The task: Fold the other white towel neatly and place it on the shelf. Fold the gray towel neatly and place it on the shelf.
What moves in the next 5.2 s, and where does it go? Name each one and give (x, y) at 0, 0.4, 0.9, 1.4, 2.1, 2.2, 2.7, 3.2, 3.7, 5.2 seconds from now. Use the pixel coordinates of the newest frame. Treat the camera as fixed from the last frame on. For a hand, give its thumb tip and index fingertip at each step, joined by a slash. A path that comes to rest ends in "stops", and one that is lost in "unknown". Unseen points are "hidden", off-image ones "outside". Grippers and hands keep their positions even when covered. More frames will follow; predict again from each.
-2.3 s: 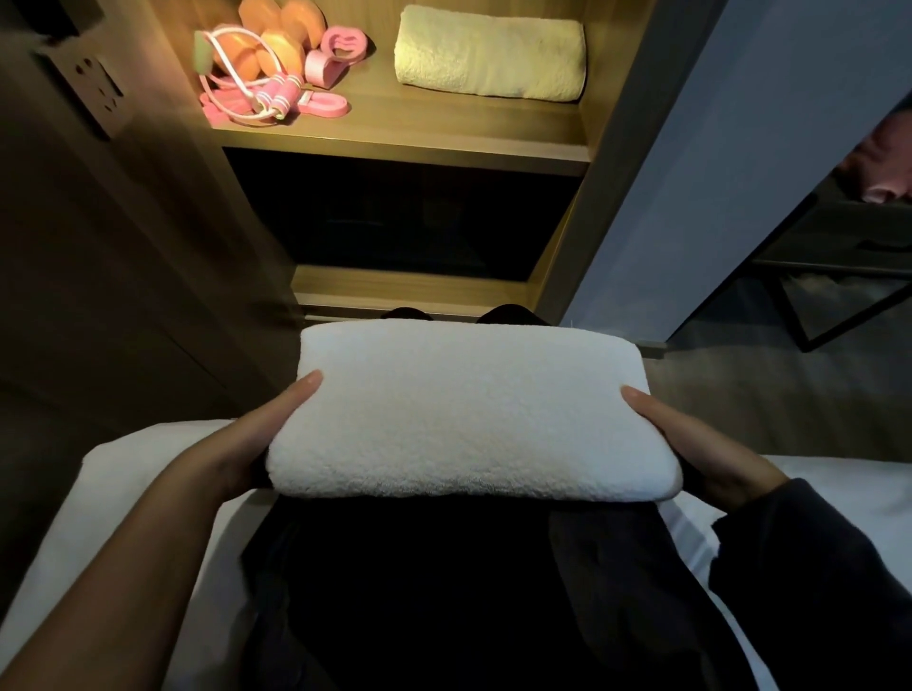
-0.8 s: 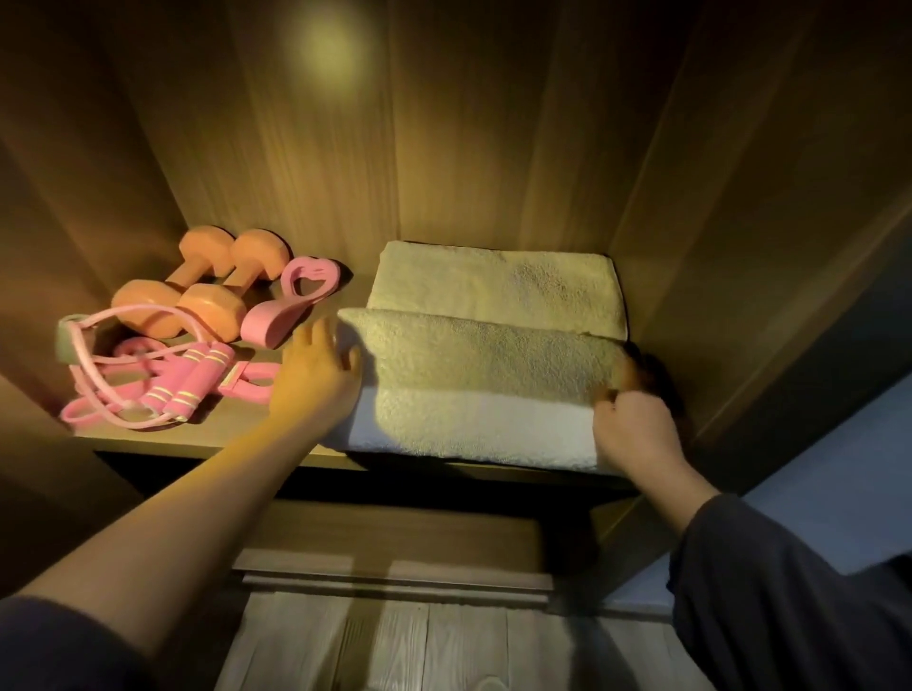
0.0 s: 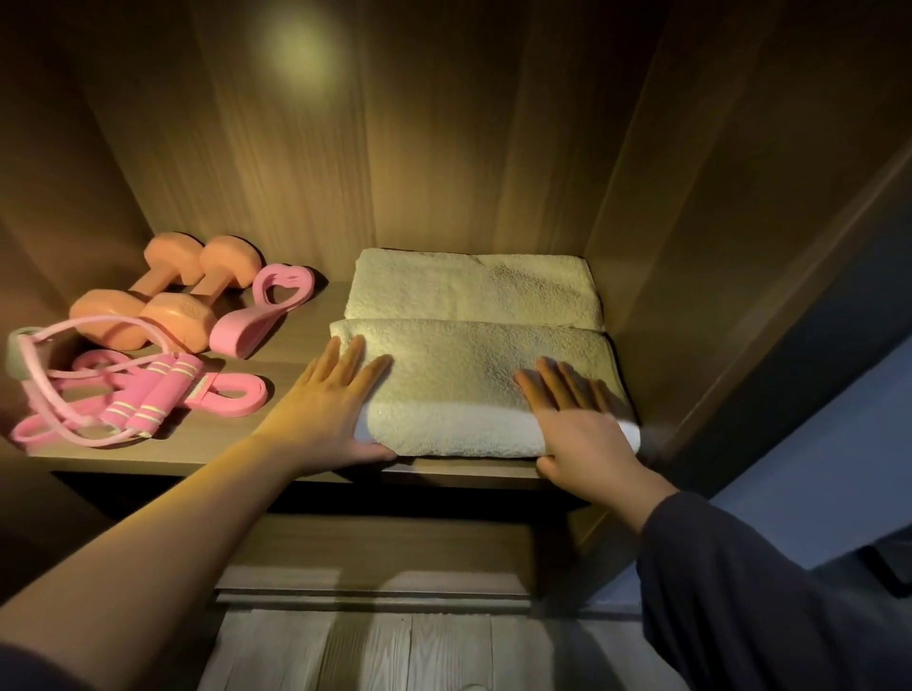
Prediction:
left hand: (398, 451)/(386, 350) (451, 369)/(439, 326) (431, 349)/(407, 301) (450, 371)/(437, 326) (792, 507)/(714, 398) outside/(855, 415) outside outside outside outside
right hand: (538, 451)/(521, 364) (480, 372)/(482, 335) (505, 351)/(525, 314) (493, 372)/(497, 334) (814, 520)/(782, 447) outside outside outside outside outside

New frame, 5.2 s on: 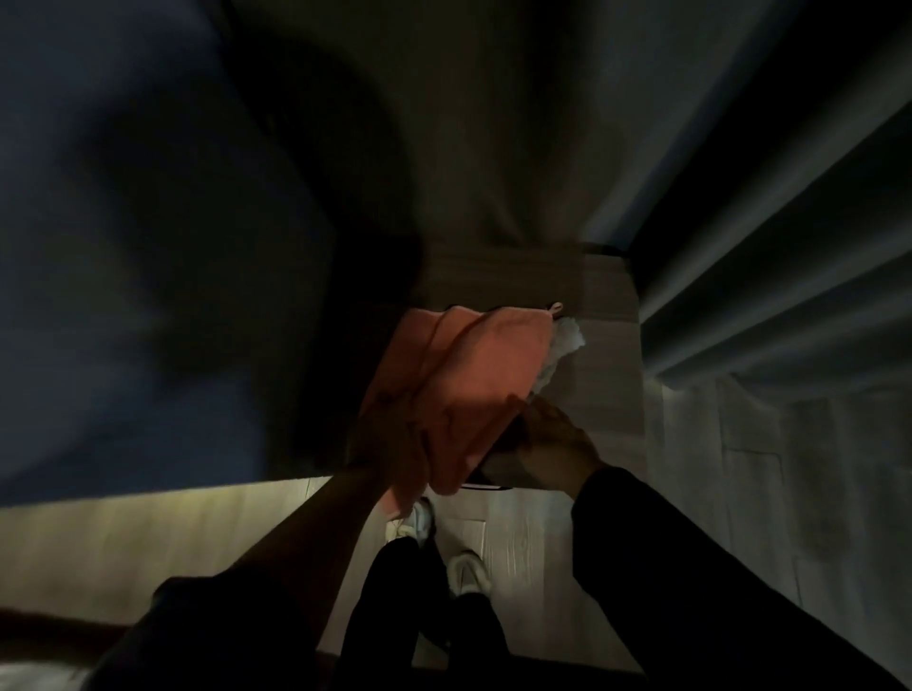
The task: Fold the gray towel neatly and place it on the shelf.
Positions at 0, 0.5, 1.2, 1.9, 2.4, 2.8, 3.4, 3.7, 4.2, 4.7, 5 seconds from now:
gray textured towel: (559, 349) (559, 349) (559, 349) (508, 395) (502, 498) outside outside outside outside outside outside
coral pink towel: (456, 392) (446, 396) (432, 402) (406, 416) (391, 519) outside outside outside outside outside outside
right hand: (503, 438)/(513, 388) (499, 444)/(492, 397) (540, 423)/(513, 384) (517, 386)/(498, 368) (507, 467)/(491, 444) outside outside outside outside outside outside

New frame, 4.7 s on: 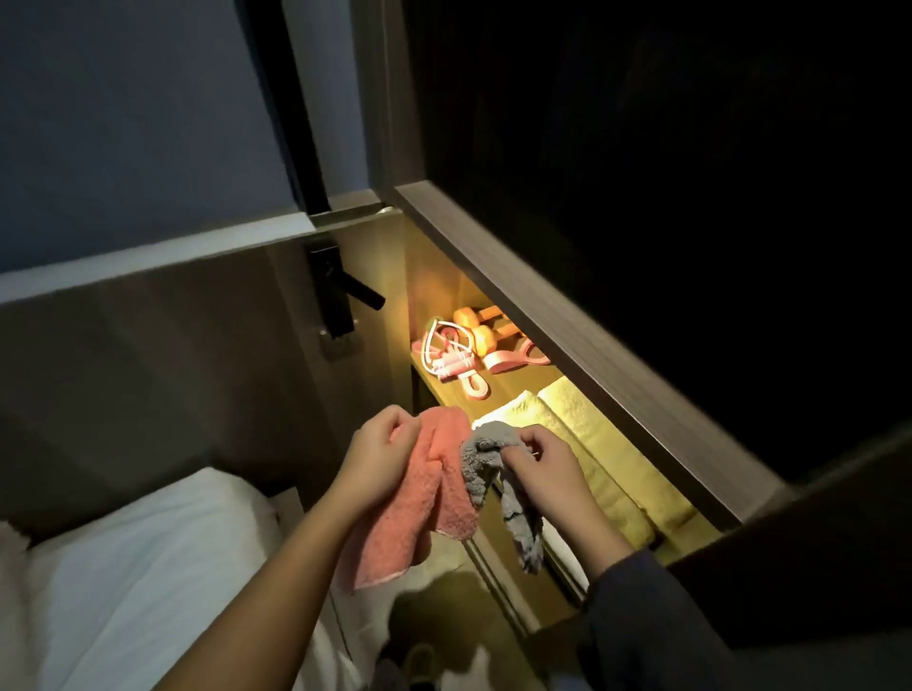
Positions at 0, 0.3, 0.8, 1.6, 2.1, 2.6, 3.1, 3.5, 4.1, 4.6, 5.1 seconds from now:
gray textured towel: (500, 477) (502, 463) (475, 469) (404, 582) (392, 594) (400, 576) (414, 536) (391, 530) (419, 545) (430, 524) (431, 542)
coral pink towel: (420, 489) (427, 461) (422, 442) (307, 567) (285, 642) (310, 595) stops
left hand: (417, 417)/(421, 436) (445, 390)/(443, 409) (451, 402)/(445, 415) (340, 512)/(333, 530) (311, 642)/(300, 641) (365, 570)/(389, 535) (406, 509)/(403, 505) (424, 495)/(415, 491) (422, 485)/(418, 485) (412, 502)/(412, 507) (402, 511)/(415, 509)
right hand: (503, 449)/(503, 449) (508, 437)/(508, 437) (483, 447)/(483, 443) (393, 581)/(389, 582) (394, 599)/(394, 597) (404, 580)/(399, 575) (439, 576)/(435, 570) (413, 538)/(445, 511) (436, 516)/(433, 515) (463, 515)/(457, 502) (473, 544)/(459, 542)

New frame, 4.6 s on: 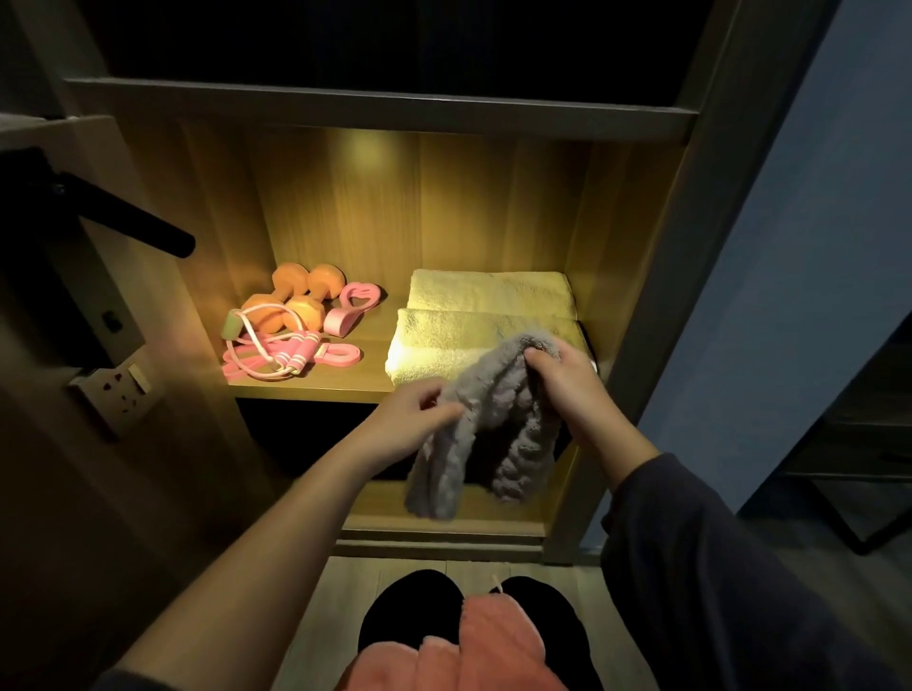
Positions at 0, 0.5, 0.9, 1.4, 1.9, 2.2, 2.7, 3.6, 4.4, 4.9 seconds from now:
gray textured towel: (484, 425) (495, 449) (469, 467) (464, 493) (466, 481) (471, 470) (472, 453) (435, 469) (483, 463) (472, 460)
left hand: (461, 407)/(462, 417) (453, 437)/(453, 437) (418, 416)/(422, 421) (389, 434)/(380, 436) (391, 428)/(398, 423) (389, 437)/(392, 445) (383, 393)/(387, 408) (449, 400)/(472, 389) (452, 422)/(440, 391) (422, 406)/(420, 397)
right hand: (527, 346)/(510, 343) (543, 382)/(533, 392) (538, 407)/(523, 414) (535, 458)/(536, 438) (550, 448)/(549, 437) (557, 449)/(554, 450) (566, 405)/(550, 410) (471, 430)/(464, 398) (503, 404)/(495, 396) (514, 408)/(509, 386)

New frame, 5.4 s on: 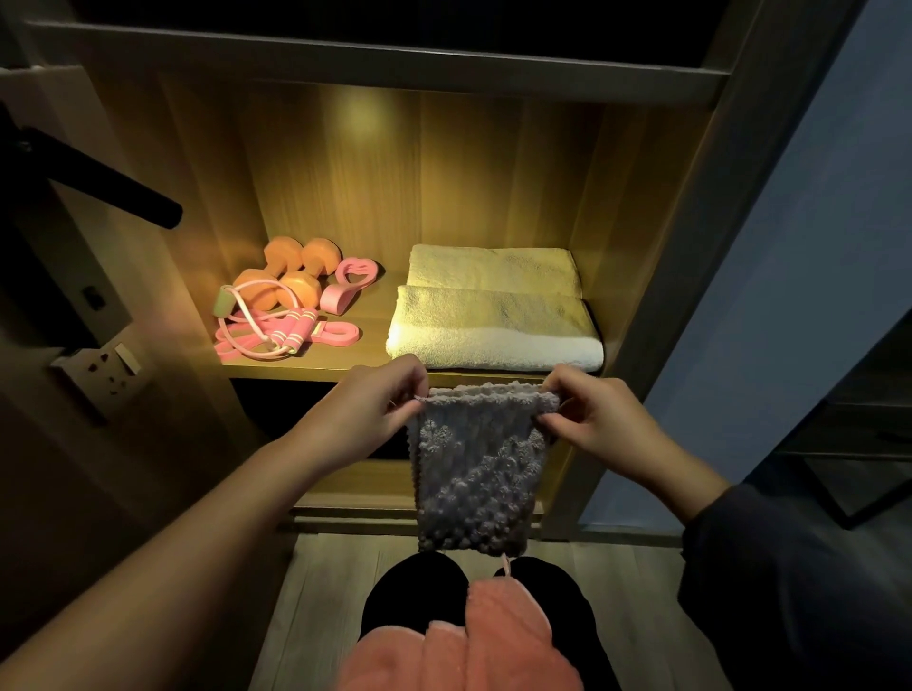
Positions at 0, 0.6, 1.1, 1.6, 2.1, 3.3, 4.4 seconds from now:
gray textured towel: (479, 467) (498, 455) (499, 447) (483, 426) (525, 433) (486, 354) (484, 347)
left hand: (423, 407)/(427, 399) (425, 405)/(427, 405) (444, 399)/(445, 392) (435, 350)/(453, 352) (490, 333)/(484, 347) (442, 289)/(438, 283) (461, 379)/(446, 379)
right hand: (535, 416)/(543, 405) (546, 403)/(566, 401) (559, 387)/(568, 382) (546, 368)/(555, 365) (555, 326)/(546, 338) (512, 302)/(517, 315) (512, 378)/(526, 371)

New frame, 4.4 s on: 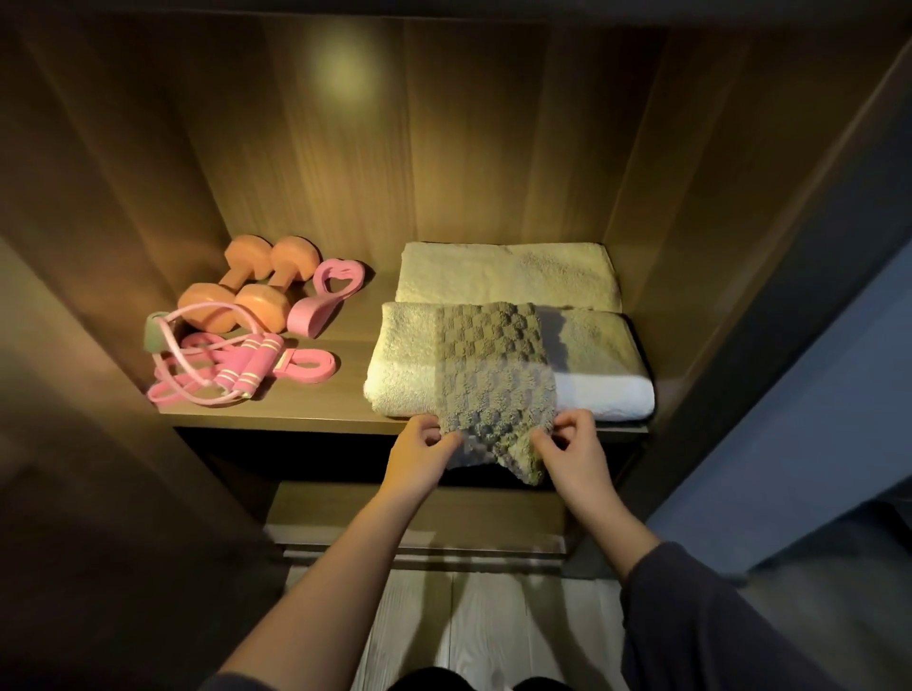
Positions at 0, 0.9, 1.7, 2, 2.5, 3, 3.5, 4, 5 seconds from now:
gray textured towel: (493, 388) (502, 431) (489, 361) (495, 365) (481, 365) (479, 366) (500, 363) stops
left hand: (462, 433)/(444, 428) (428, 463)/(465, 451) (447, 340)/(433, 376) (452, 343)/(442, 377) (451, 343)/(439, 371) (475, 375)/(462, 383) (492, 352)/(473, 315) (482, 356)/(460, 323) (485, 357)/(460, 323)
right hand: (530, 432)/(550, 422) (572, 477)/(540, 448) (537, 347)/(550, 370) (548, 351)/(552, 376) (486, 346)/(487, 313) (488, 357)/(489, 322) (539, 327)/(530, 311) (537, 357)/(528, 400) (558, 370)/(543, 378)

